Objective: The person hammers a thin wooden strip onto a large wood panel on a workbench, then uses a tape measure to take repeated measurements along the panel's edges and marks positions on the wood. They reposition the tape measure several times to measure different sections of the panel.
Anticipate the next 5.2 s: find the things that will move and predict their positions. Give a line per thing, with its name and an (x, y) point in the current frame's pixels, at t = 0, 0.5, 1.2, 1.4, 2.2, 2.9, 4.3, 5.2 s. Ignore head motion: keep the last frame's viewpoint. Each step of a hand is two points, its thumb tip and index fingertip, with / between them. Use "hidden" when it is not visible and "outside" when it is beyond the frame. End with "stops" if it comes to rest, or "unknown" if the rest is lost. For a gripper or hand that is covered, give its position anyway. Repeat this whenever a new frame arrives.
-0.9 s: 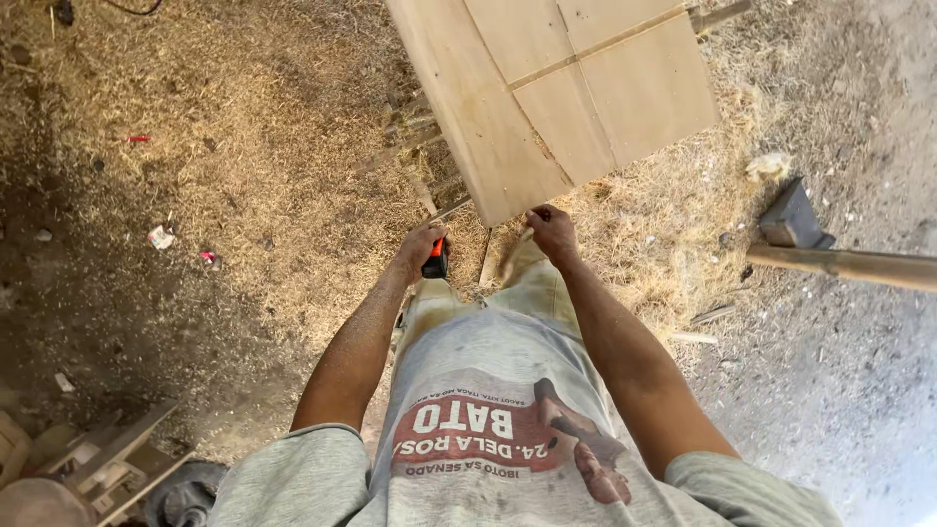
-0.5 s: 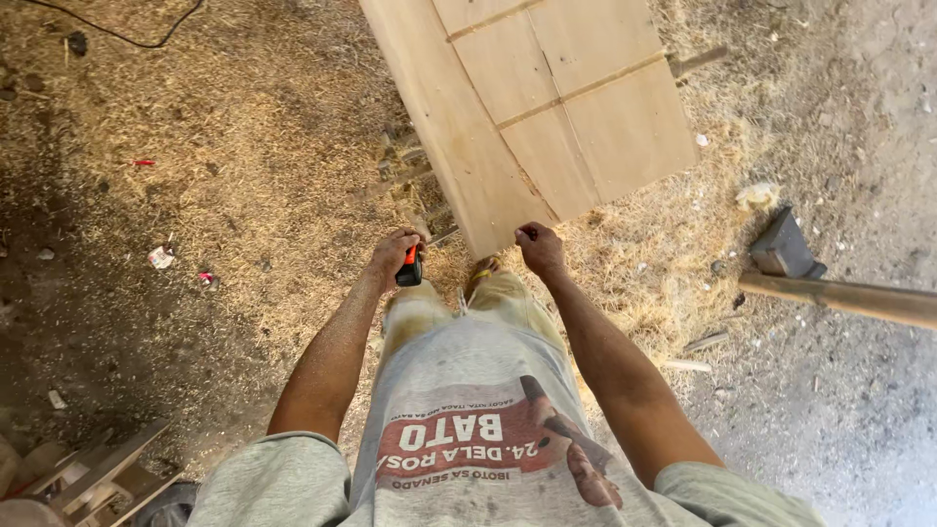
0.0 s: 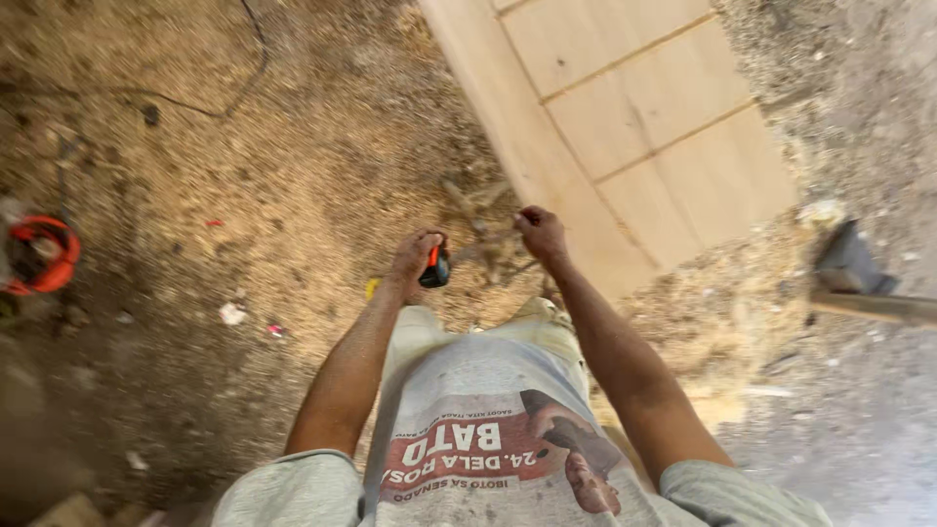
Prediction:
large wood panel: (615, 124) (615, 124) (615, 124) (615, 124) outside (431, 8) outside (536, 3)
orange and black tape measure: (435, 265) (328, 176) outside outside outside outside outside outside
small dark pencil: (529, 218) (414, 135) (426, 48) (431, 61) (379, 90) (294, 62) outside hidden
left hand: (441, 236)/(448, 237) (342, 144)/(348, 145) outside outside outside outside outside outside
right hand: (514, 208)/(514, 215) (398, 129)/(394, 137) (446, 28)/(435, 39) (458, 47)/(450, 56) (403, 79)/(399, 90) (312, 46)/(309, 62) outside outside

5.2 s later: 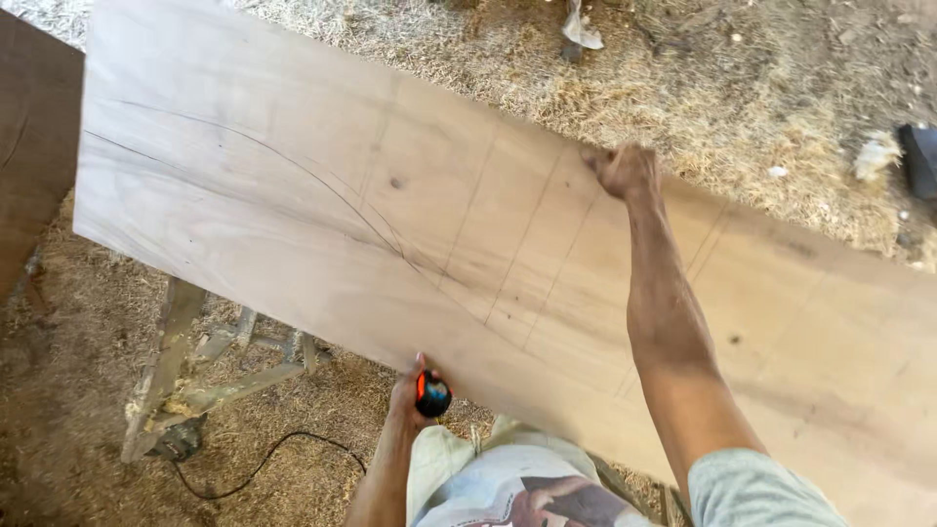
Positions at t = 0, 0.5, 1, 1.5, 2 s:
large wood panel: (490, 256) (489, 303) (476, 318) (484, 267) (484, 267)
orange and black tape measure: (432, 394) (432, 445) (403, 479) (422, 467) outside
left hand: (417, 354)/(423, 360) (425, 403)/(425, 413) (404, 432)/(406, 440) (443, 437)/(441, 448) outside
right hand: (582, 153)/(611, 178) (561, 212)/(577, 222) (535, 251)/(555, 254) (501, 385)/(502, 374) outside

